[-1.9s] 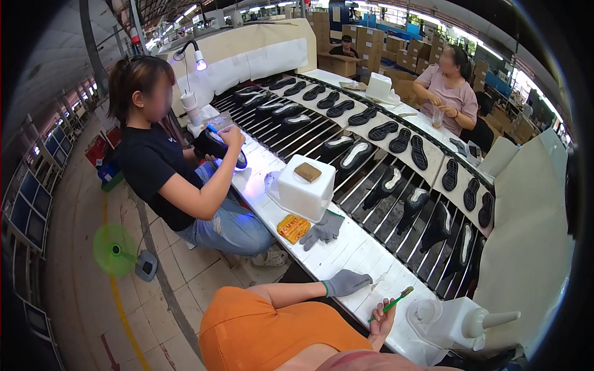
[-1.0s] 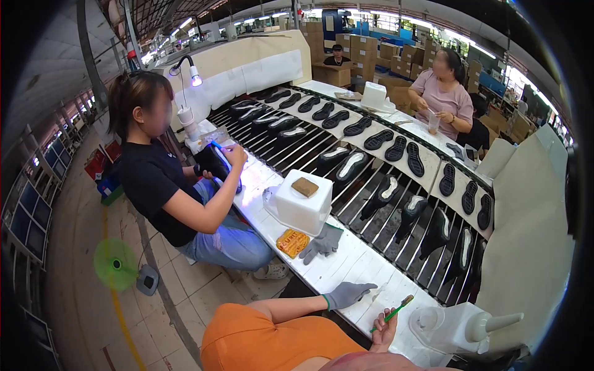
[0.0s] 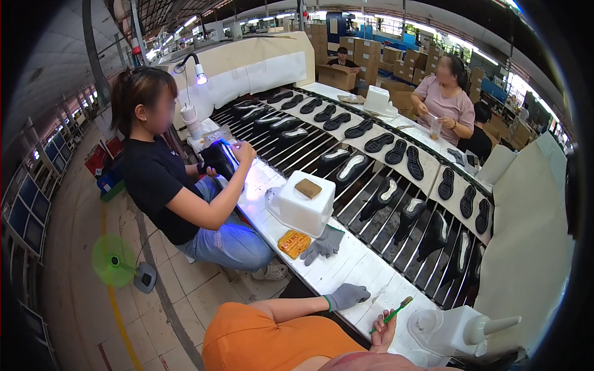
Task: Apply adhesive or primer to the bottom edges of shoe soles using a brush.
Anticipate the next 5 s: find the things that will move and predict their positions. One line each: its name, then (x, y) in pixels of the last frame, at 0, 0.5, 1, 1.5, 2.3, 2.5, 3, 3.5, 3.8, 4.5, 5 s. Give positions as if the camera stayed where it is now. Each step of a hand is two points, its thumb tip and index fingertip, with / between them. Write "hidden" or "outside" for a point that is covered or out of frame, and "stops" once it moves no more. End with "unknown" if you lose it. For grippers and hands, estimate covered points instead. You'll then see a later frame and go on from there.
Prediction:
green toothbrush: (392, 314) (392, 314) (392, 315) (393, 316) (388, 313) (413, 299) (443, 241) (446, 291) (441, 330) (425, 333) (425, 335)
black boot with white underside: (434, 236) (434, 236) (434, 236) (434, 236) (434, 236) (434, 236) (432, 231) (401, 282) (378, 276) (357, 299) (364, 306)
left hand: (363, 298)/(362, 299) (363, 298)/(362, 299) (363, 298)/(362, 299) (364, 299)/(362, 300) (365, 296)/(371, 283) (364, 297)/(369, 293) (364, 302)/(368, 300) (387, 269)/(394, 264) (375, 290)/(378, 270) (360, 313)/(366, 293) (365, 319)/(369, 294)
right hand: (393, 316)/(391, 310) (394, 317)/(392, 311) (394, 317)/(391, 311) (394, 318)/(392, 312) (390, 317)/(384, 312) (407, 296)/(399, 293) (430, 237)/(438, 248) (434, 287)/(429, 289) (437, 338)/(438, 339) (422, 344)/(423, 345) (423, 341)/(424, 338)

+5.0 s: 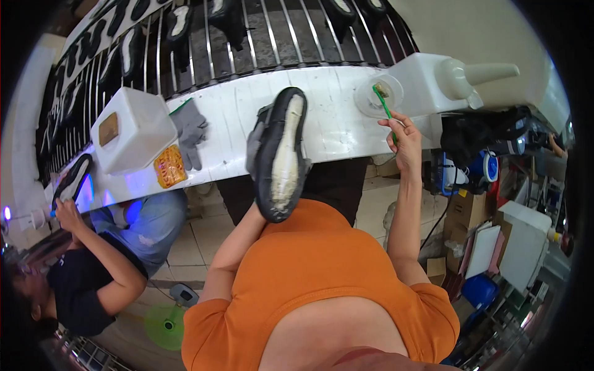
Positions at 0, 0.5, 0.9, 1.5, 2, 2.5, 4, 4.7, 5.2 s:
green toothbrush: (385, 109) (319, 166) (315, 151) (320, 94) (321, 151) (315, 109) (318, 99) (315, 123) (386, 105)
black boot with white underside: (281, 154) (285, 155) (288, 155) (289, 156) (288, 158) (283, 157) (300, 124) (293, 109) (257, 103)
left hand: (302, 157)/(271, 134) (304, 159)/(272, 142) (307, 159)/(272, 147) (309, 158)/(276, 150) (302, 155)/(278, 145) (313, 163)/(269, 145) (286, 155)/(302, 122) (270, 138)/(302, 100) (255, 128)/(252, 99)
right hand: (391, 118)/(387, 112) (327, 171)/(324, 160) (325, 160)/(323, 151) (330, 103)/(334, 100) (329, 159)/(327, 151) (328, 119)/(329, 116) (338, 104)/(334, 89) (339, 116)/(339, 106) (394, 118)/(395, 115)

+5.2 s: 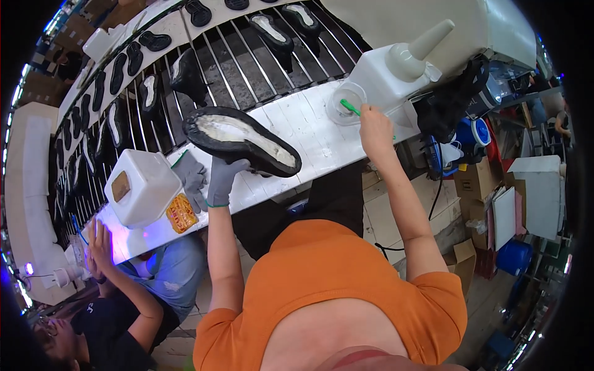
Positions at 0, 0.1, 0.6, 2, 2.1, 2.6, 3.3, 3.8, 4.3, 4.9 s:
green toothbrush: (355, 110) (352, 111) (341, 104) (263, 74) (265, 87) (297, 158) (305, 177) (295, 177) (287, 169) (278, 166)
black boot with white underside: (241, 142) (238, 150) (245, 167) (271, 157) (270, 158) (262, 162) (262, 157) (280, 184) (283, 207) (268, 198)
left hand: (244, 164)/(237, 140) (225, 157)/(226, 142) (214, 158)/(238, 145) (265, 160)/(255, 132) (260, 159)/(255, 133) (238, 151)/(249, 138) (233, 136)/(253, 134) (261, 146)/(283, 145) (308, 199)/(316, 192) (299, 180)/(300, 165)
right hand: (366, 120)/(366, 116) (364, 119)/(365, 117) (349, 114)/(341, 111) (286, 78)/(287, 75) (288, 89)/(290, 86) (314, 154)/(313, 147) (315, 173)/(316, 164) (305, 177)/(301, 168) (297, 170)/(293, 159) (289, 167)/(284, 157)

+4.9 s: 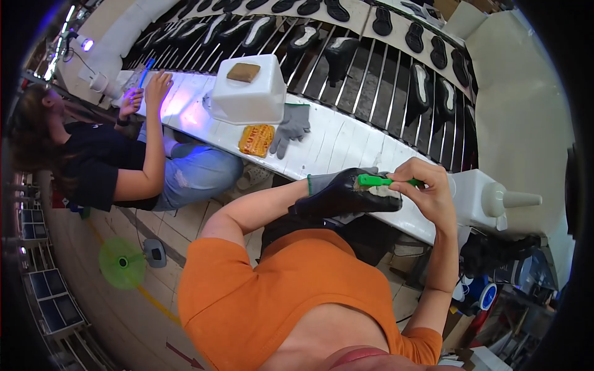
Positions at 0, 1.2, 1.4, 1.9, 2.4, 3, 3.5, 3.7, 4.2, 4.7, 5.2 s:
green toothbrush: (384, 182) (401, 203) (401, 200) (402, 198) (403, 194) (403, 204) (398, 203) (393, 202) (395, 175) (455, 116) (452, 101)
black boot with white underside: (351, 195) (359, 162) (346, 140) (338, 124) (330, 154) (330, 172) (355, 75) (365, 68) stops
left hand: (385, 204)/(392, 196) (340, 201)/(353, 153) (328, 179)/(333, 138) (334, 149)/(321, 135) (325, 182)/(315, 165) (322, 189)/(321, 183) (360, 95)/(348, 83) (373, 89)/(357, 72) (356, 100)/(350, 89) (356, 123)/(361, 122) (357, 123)/(364, 124)
right hand: (390, 189)/(394, 180) (406, 202)/(399, 201) (404, 203)/(397, 201) (403, 201)/(398, 200) (400, 196)/(399, 194) (406, 204)/(399, 203) (401, 207)/(393, 204) (393, 205)/(387, 204) (398, 181)/(391, 181) (438, 109)/(448, 116) (438, 105)/(448, 115)

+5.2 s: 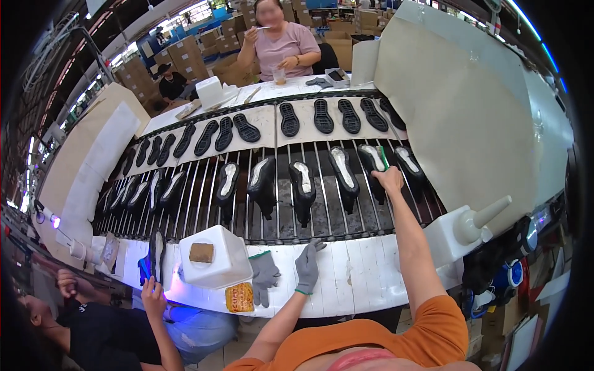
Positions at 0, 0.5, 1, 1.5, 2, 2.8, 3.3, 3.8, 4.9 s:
green toothbrush: (384, 160) (419, 168) (420, 242) (433, 261) (420, 262) (404, 263) (359, 315) (363, 277) (356, 328)
black boot with white underside: (373, 167) (379, 194) (322, 276) (306, 290) (308, 299) (333, 309) (340, 311) (343, 310) (339, 315)
left hand: (311, 246)/(318, 241) (339, 247)/(342, 238) (345, 287)/(333, 269) (325, 298)/(318, 283) (324, 307)/(311, 291) (351, 313)/(331, 292) (354, 316)/(325, 299) (361, 315)/(331, 298) (352, 308)/(334, 296)
right hand: (374, 174)/(387, 175) (396, 184)/(404, 178) (402, 254)/(407, 241) (438, 276)/(440, 269) (427, 270)/(428, 270) (408, 268)/(404, 263) (365, 317)/(365, 314) (371, 282)/(374, 283) (365, 329)/(366, 325)

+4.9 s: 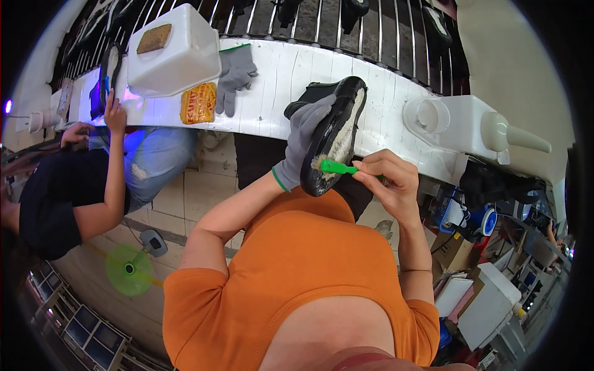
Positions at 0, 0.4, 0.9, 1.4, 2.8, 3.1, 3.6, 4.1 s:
green toothbrush: (345, 169) (349, 171) (370, 98) (386, 68) (443, 128) (441, 142) (425, 125) (426, 103)
black boot with white underside: (332, 135) (336, 145) (349, 114) (350, 102) (341, 94) (310, 91) (286, 99) (326, 102)
left hand: (345, 138)/(329, 107) (349, 159)/(349, 108) (330, 148)/(358, 112) (329, 125)/(342, 108) (326, 124)/(335, 94) (288, 86)/(304, 78) (260, 82)/(294, 77) (300, 74)/(323, 77)
right hand: (356, 175)/(360, 169) (363, 174)/(368, 163) (393, 104)/(402, 99) (399, 83)/(408, 83) (440, 147)/(442, 141) (443, 159)/(446, 157) (429, 145)/(430, 143) (432, 119)/(429, 112)

